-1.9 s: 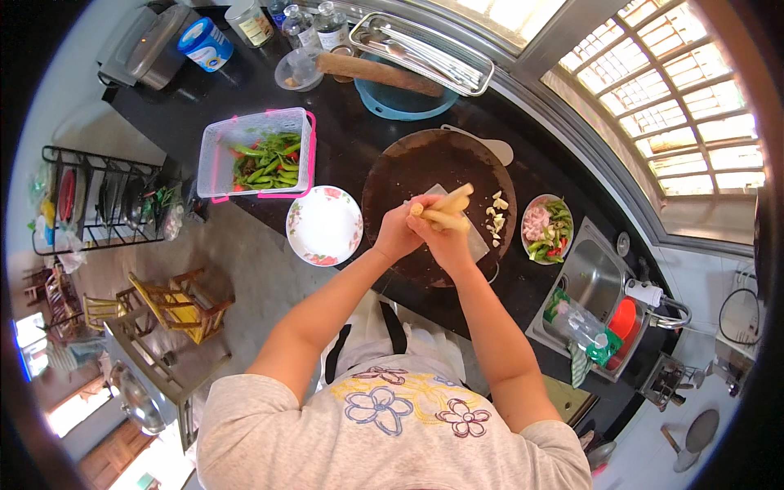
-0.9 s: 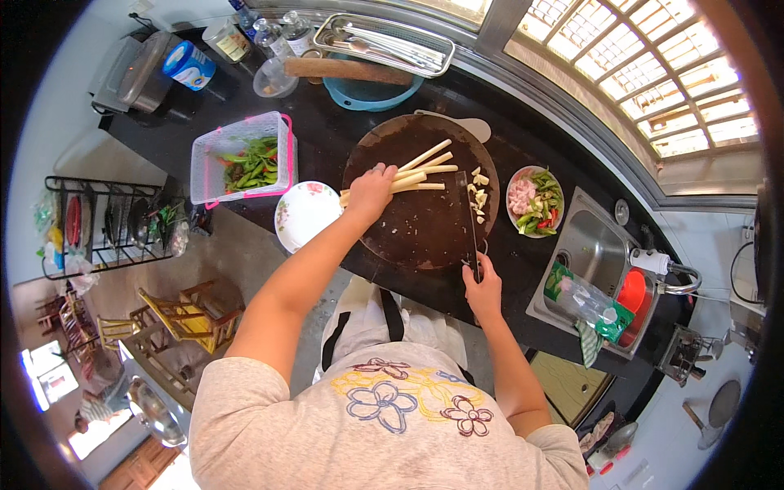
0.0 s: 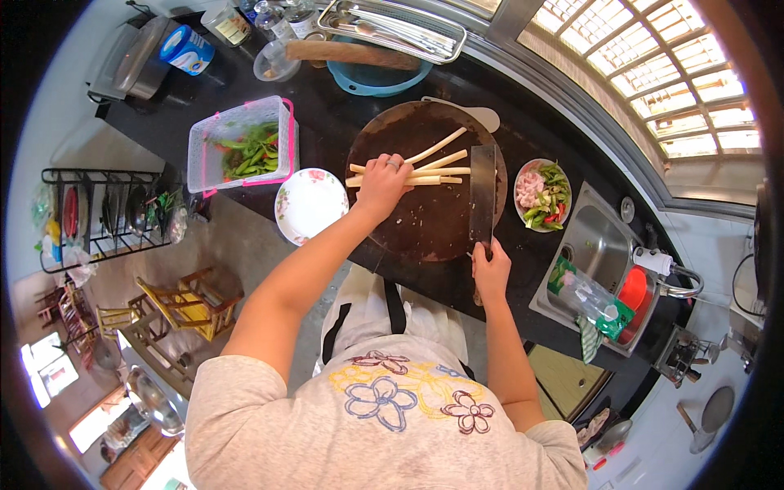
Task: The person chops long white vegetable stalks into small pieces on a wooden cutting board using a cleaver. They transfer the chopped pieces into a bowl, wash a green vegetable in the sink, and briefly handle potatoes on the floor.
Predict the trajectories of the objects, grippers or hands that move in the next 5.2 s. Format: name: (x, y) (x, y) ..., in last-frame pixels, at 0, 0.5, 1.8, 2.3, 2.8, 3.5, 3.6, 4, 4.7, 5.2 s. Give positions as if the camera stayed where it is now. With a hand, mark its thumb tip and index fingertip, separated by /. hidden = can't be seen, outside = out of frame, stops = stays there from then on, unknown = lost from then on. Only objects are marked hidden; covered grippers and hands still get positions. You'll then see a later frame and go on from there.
steel cleaver with wooden handle: (483, 196) (493, 221) (458, 228) (461, 231) (461, 222) (449, 225) (447, 223) (458, 219) (446, 214) (443, 221)
pair of white vegetable stalks: hidden (415, 213) (405, 217) (406, 217) (404, 220) (398, 223) (397, 224) (408, 215) (415, 209) (415, 213)
left hand: (408, 185)/(411, 168) (410, 227)/(418, 209) (429, 217)/(426, 207) (429, 217)/(426, 210) (428, 217)/(425, 211) (419, 225)/(417, 212) (419, 224)/(417, 213) (431, 215)/(429, 205) (420, 217)/(417, 204) (417, 222)/(412, 219)
right hand: (477, 244)/(477, 236) (493, 269)/(493, 257) (466, 268)/(469, 264) (467, 274)/(471, 275) (468, 266)/(473, 268) (456, 267)/(461, 272) (455, 265)/(460, 270) (461, 263)/(467, 262) (454, 251)/(460, 255) (453, 264)/(460, 265)

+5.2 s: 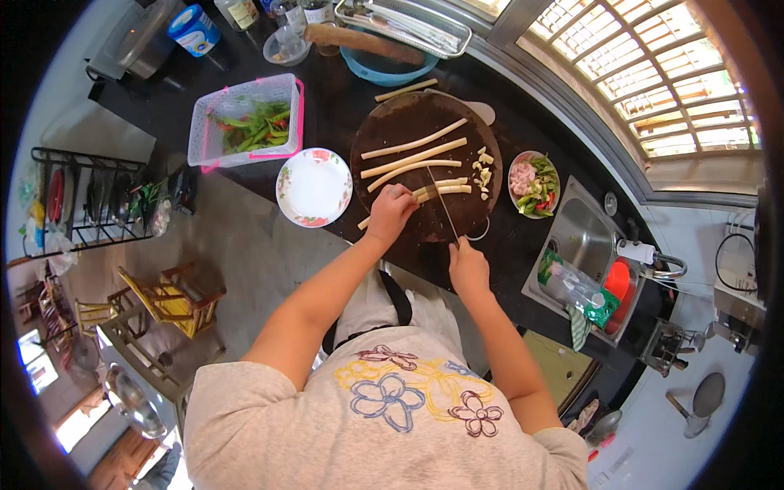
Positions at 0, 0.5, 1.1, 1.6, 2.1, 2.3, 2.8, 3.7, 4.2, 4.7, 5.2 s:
steel cleaver with wooden handle: (442, 203) (445, 202) (429, 204) (432, 207) (430, 203) (426, 207) (422, 205) (418, 210) (416, 208) (413, 211) (409, 217)
pair of white vegetable stalks: (414, 196) (410, 197) (410, 197) (413, 194) (408, 194) (405, 197) (404, 196) (391, 202) stops
left hand: (416, 205)/(412, 201) (413, 206)/(412, 197) (405, 210)/(402, 207) (409, 206)/(406, 199) (405, 206)/(401, 200) (402, 209)/(400, 203) (402, 208)/(400, 202) (380, 218)/(378, 215) (384, 221)/(380, 215) (386, 211)/(383, 208) (383, 209)/(379, 208)
right hand: (452, 245)/(458, 246) (452, 243)/(456, 245) (442, 240)/(448, 246) (448, 246)/(455, 249) (445, 240)/(452, 243) (445, 244)/(452, 247) (439, 240)/(446, 243) (438, 244)/(443, 245) (439, 243)/(446, 246) (435, 245)/(442, 246) (434, 250)/(440, 252)

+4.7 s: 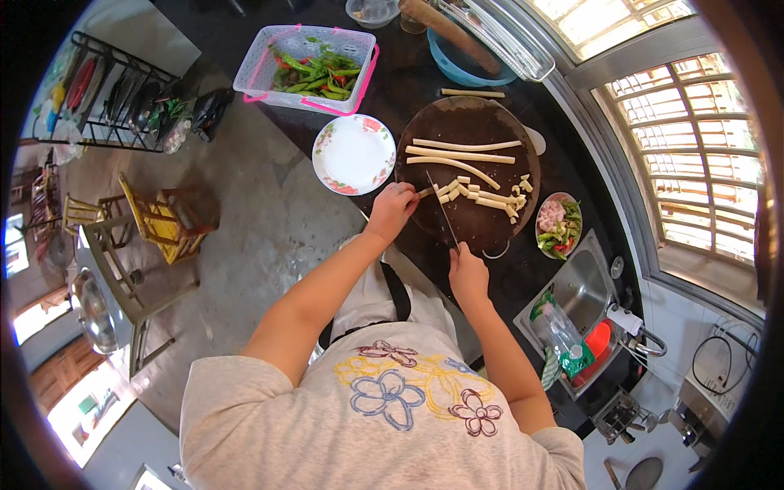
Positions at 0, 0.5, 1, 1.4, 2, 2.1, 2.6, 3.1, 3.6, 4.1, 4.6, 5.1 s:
steel cleaver with wooden handle: (442, 211) (438, 215) (466, 221) (521, 234) (504, 233) (502, 232) (489, 226) (473, 212) (423, 182) (419, 180) (532, 253) (516, 231)
pair of white vegetable stalks: (426, 192) (420, 193) (440, 189) (481, 195) (477, 203) (475, 202) (473, 202) (465, 188) (412, 156) (379, 160) (370, 155) (370, 155)
left hand: (416, 201)/(414, 198) (414, 198)/(410, 196) (427, 193)/(430, 182) (470, 212)/(480, 188) (469, 210)/(474, 198) (468, 210)/(472, 197) (471, 210)/(478, 193) (468, 195)/(469, 180) (422, 159)/(414, 145) (371, 152)/(373, 139) (505, 207)/(510, 196) (429, 159)/(427, 152)
right hand: (452, 250)/(458, 253) (450, 255)/(455, 258) (463, 263)/(462, 267) (498, 274)/(496, 276) (484, 276)/(482, 279) (481, 274)/(479, 278) (472, 268)/(470, 272) (456, 253)/(455, 260) (419, 227)/(419, 235) (420, 227)/(420, 235) (490, 281)/(487, 286) (480, 269)/(475, 271)

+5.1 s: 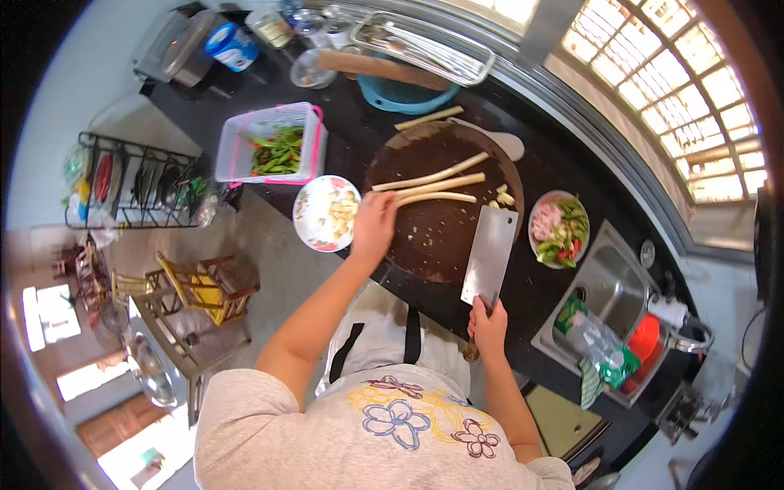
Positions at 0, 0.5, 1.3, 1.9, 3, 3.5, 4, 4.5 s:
steel cleaver with wooden handle: (490, 256) (448, 247) (453, 236) stops
single white vegetable stalk: (429, 118) (428, 121) (463, 155) (625, 318) (636, 305) (624, 323) (618, 305) (559, 263)
left hand: (394, 204)/(391, 197) (404, 137)/(402, 131) (444, 194)/(448, 181) (628, 313)/(625, 324) (632, 300)/(635, 311) (624, 322)/(625, 326) (616, 307)/(608, 305) (553, 272)/(552, 263)
right hand: (476, 299)/(473, 302) (450, 295)/(453, 296) (450, 268)/(461, 251) (663, 320)/(660, 323) (643, 299)/(634, 299) (636, 299)/(637, 297) (674, 310)/(669, 303) (617, 311)/(620, 305)

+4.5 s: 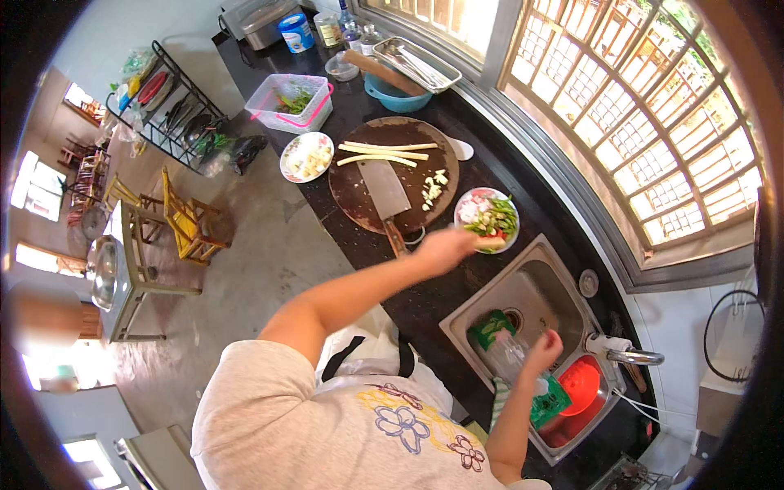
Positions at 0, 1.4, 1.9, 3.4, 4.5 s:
steel cleaver with wooden handle: (383, 189) (426, 205) (434, 153) (411, 164) (402, 160)
bunch of long white vegetable stalks: (383, 152) (389, 151) (387, 153) (367, 158) (364, 158)
single white vegetable stalk: (478, 243) (408, 147) (405, 155) hidden hidden
left hand: (471, 251)/(473, 245) (401, 153)/(401, 150) (402, 175)/(411, 152) (389, 181)/(398, 161) (389, 183)/(394, 165)
right hand: (547, 335)/(551, 331) (407, 259)/(416, 255) (433, 194)/(438, 198) (409, 211)/(415, 210) (402, 204)/(405, 214)

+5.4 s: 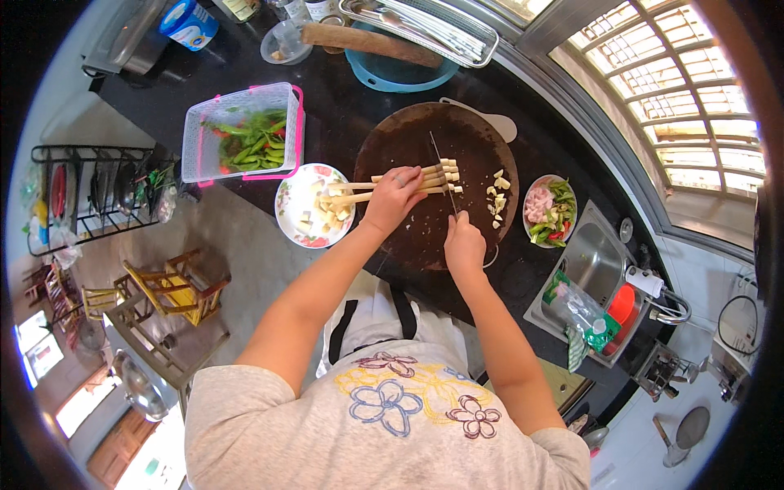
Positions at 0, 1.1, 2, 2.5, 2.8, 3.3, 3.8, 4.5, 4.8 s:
steel cleaver with wooden handle: (442, 174) (434, 169) (417, 176) (407, 171) (427, 167) (418, 177) (413, 171) (406, 172) (413, 166)
bunch of long white vegetable stalks: (392, 186) (382, 186) (374, 187) (373, 188) (390, 182) stops
left hand: (423, 195)/(422, 177) (410, 193)/(407, 170) (397, 199)/(395, 178) (390, 198)/(391, 183) (409, 191)/(409, 177) (402, 195)/(401, 185) (401, 195)/(401, 182) (391, 197)/(388, 189) (394, 194)/(391, 184)
right hand: (451, 218)/(457, 225) (444, 215)/(452, 220) (430, 223)/(439, 229) (417, 215)/(425, 221) (437, 211)/(443, 216) (429, 222)/(436, 228) (427, 212)/(435, 219) stops

